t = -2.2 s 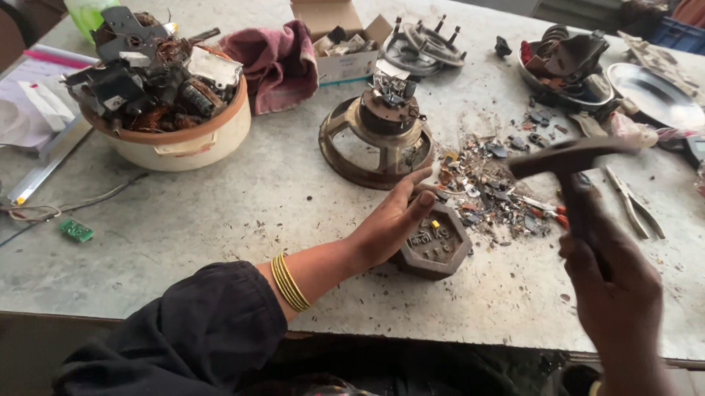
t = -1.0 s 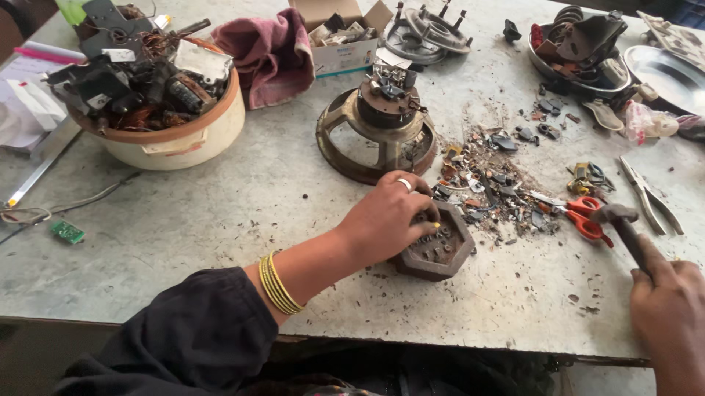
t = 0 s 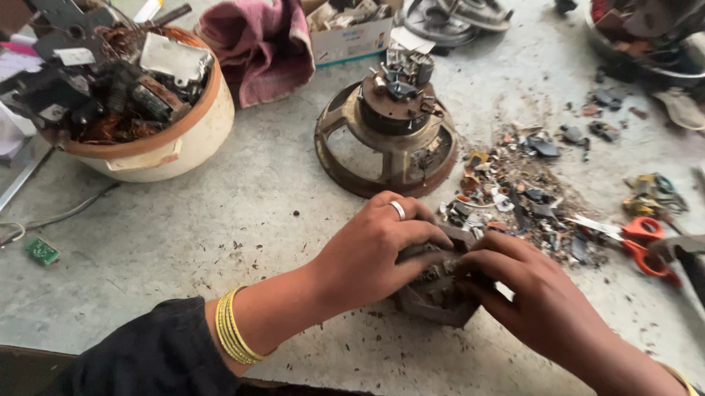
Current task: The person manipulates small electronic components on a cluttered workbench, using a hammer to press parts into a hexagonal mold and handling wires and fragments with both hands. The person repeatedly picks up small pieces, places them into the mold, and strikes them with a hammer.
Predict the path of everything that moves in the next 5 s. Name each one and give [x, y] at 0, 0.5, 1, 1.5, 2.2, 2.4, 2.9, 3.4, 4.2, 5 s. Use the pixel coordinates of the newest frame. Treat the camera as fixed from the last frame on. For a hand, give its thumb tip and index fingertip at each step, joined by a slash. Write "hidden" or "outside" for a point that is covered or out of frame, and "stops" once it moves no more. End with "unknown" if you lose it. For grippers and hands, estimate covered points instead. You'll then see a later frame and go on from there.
small yellow coil component: [454, 265] [463, 276] [458, 273] [459, 272] [458, 280] [456, 273] [457, 276] [456, 266] [454, 260] [451, 268]
left hand: [436, 264]/[445, 245] [448, 288]/[456, 268] [450, 290]/[447, 275] [449, 291]/[441, 277] [446, 296]/[444, 285] [446, 289]/[441, 273] [444, 291]/[440, 274] [448, 280]/[446, 261] [447, 271]/[452, 259] [451, 290]/[444, 274]
right hand: [467, 288]/[463, 266] [471, 287]/[473, 270] [472, 288]/[464, 274] [475, 286]/[467, 270] [470, 287]/[465, 273] [471, 281]/[466, 270] [466, 286]/[467, 265] [467, 278]/[469, 263] [491, 261]/[490, 249] [463, 281]/[458, 262]

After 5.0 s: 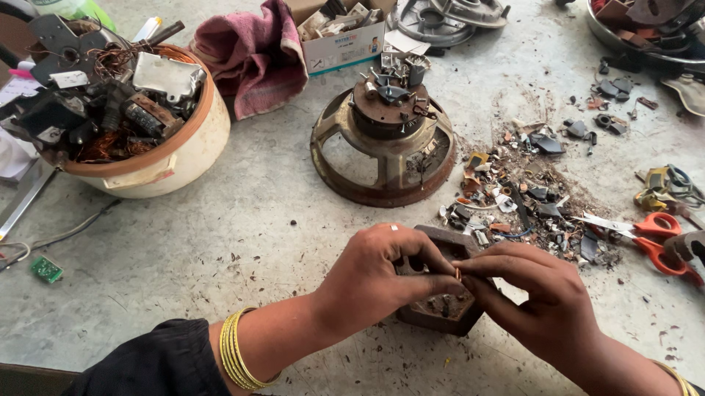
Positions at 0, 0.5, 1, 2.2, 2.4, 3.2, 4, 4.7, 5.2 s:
thin copper wire strand: hidden hidden hidden hidden hidden hidden [497, 257] [468, 266] [465, 263]
left hand: [457, 295]/[450, 279] [453, 301]/[445, 286] [456, 284]/[454, 271] [454, 285]/[456, 268] [451, 287]/[458, 270] [444, 287]/[455, 262] [447, 283]/[455, 265] [440, 271]/[446, 252] [441, 276]/[447, 258]
right hand: [471, 285]/[465, 265] [471, 294]/[466, 273] [473, 282]/[471, 254] [468, 289]/[471, 269] [471, 285]/[472, 267] [482, 285]/[479, 265] [522, 256]/[523, 243] [485, 277]/[480, 260] [481, 285]/[481, 256]

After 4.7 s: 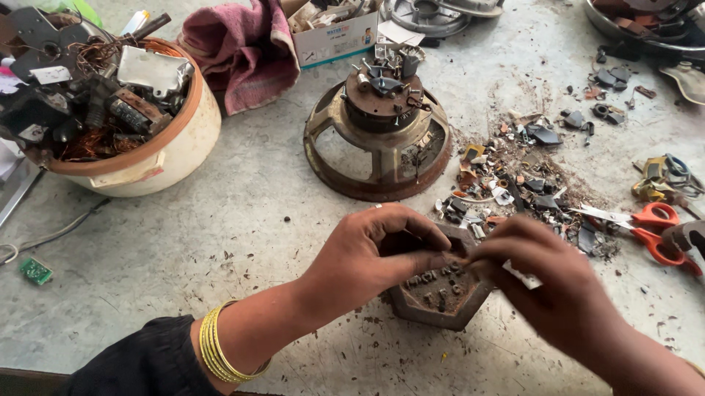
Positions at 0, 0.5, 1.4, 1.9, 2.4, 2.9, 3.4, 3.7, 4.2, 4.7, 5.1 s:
thin copper wire strand: [465, 260] [463, 256] [497, 234] [470, 250] [457, 250] [490, 228] [523, 229] [465, 250] [472, 244] [505, 240] [509, 254]
left hand: [437, 265]/[443, 246] [438, 270]/[444, 251] [437, 268]/[445, 248] [433, 262]/[441, 242] [432, 267]/[444, 254] [429, 252]/[441, 240] [431, 255]/[444, 242] stops
right hand: [483, 270]/[477, 253] [479, 278]/[478, 249] [518, 247]/[502, 251] [475, 263]/[471, 261] [456, 282]/[454, 258] [498, 255]/[489, 236] [577, 245]/[556, 244] [451, 287]/[451, 258] [471, 272]/[472, 239] [501, 260]/[487, 234] [522, 278]/[507, 270]

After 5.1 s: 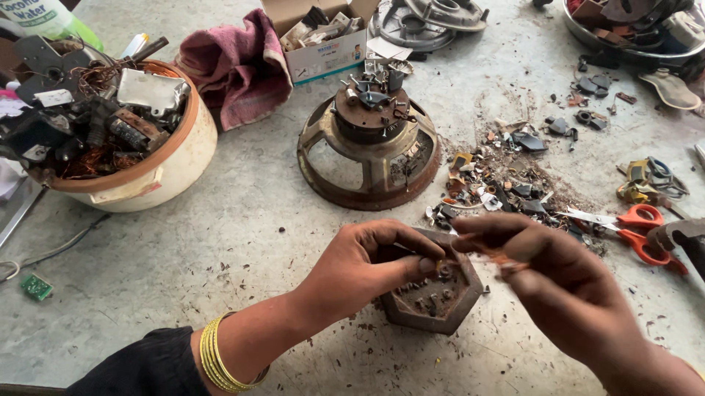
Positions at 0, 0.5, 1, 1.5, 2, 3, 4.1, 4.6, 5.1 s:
small yellow coil component: [439, 262] [440, 264] [439, 262] [437, 265] [425, 255] hidden hidden hidden hidden
thin copper wire strand: [501, 259] [487, 253] [464, 270] [477, 247] [488, 227] [429, 197] hidden hidden hidden
left hand: [427, 267]/[440, 252] [429, 267]/[442, 254] [427, 267]/[439, 251] [427, 271]/[439, 251] [416, 248]/[432, 245] [397, 167]/[460, 184] [438, 149]/[475, 160] [459, 213]/[510, 133] [428, 147]/[500, 142]
right hand: [514, 282]/[500, 274] [500, 293]/[501, 288] [473, 300]/[470, 284] [449, 300]/[452, 265] [528, 224]/[520, 218] [446, 216]/[440, 198] [416, 260]/[420, 201] [389, 284]/[353, 228] [390, 233]/[352, 175]

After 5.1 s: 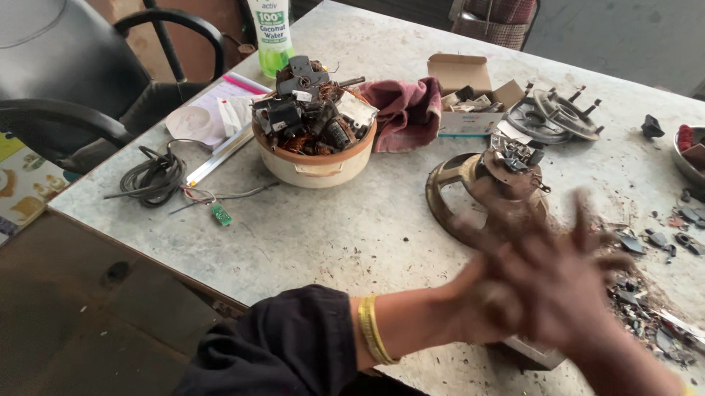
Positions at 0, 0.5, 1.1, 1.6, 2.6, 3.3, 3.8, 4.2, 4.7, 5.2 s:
small dark component fragment: hidden hidden [532, 362] outside [543, 389] [519, 394] [525, 394] [539, 393] [534, 383] [529, 377]
left hand: [528, 221]/[596, 238] [335, 142]/[319, 121] [244, 185]/[244, 179] [277, 182]/[270, 173] [535, 368]/[535, 357] [517, 362]/[514, 353] [521, 368]/[520, 358] [520, 365]/[540, 362] [531, 365]/[534, 353] [527, 357]/[536, 348]
right hand: [482, 280]/[465, 221] [561, 329]/[555, 291] [554, 391]/[544, 360] [602, 393]/[590, 393] outside outside outside outside outside/[521, 393] outside/[519, 387]

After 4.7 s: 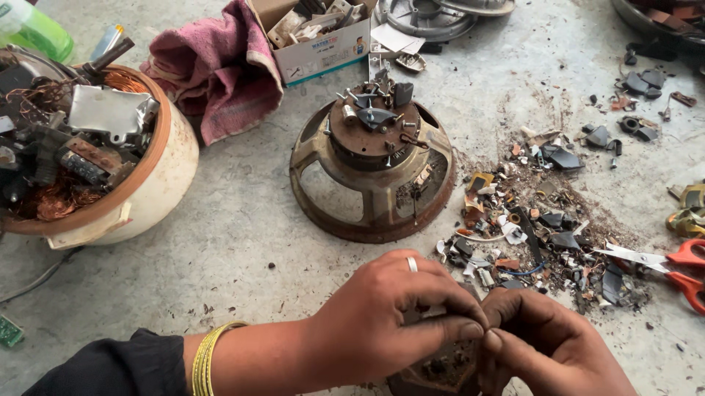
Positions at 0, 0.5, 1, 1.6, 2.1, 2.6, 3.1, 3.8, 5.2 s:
small dark component fragment: [488, 329] [483, 322] [485, 309] [476, 311] [516, 293] [501, 296] [485, 303] [462, 334] hidden
left hand: [468, 339]/[472, 322] [465, 328]/[473, 313] [464, 319]/[469, 304] [454, 326]/[458, 307] [388, 174]/[382, 166] [338, 140]/[349, 126] [381, 185]/[381, 173] [440, 335]/[445, 317] outside
right hand: [490, 339]/[485, 322] [492, 330]/[483, 316] [498, 318]/[483, 308] [483, 313]/[480, 304] [506, 302]/[503, 288] [500, 303]/[496, 290] [495, 305]/[490, 291] [476, 358]/[480, 327] [521, 353]/[520, 340]

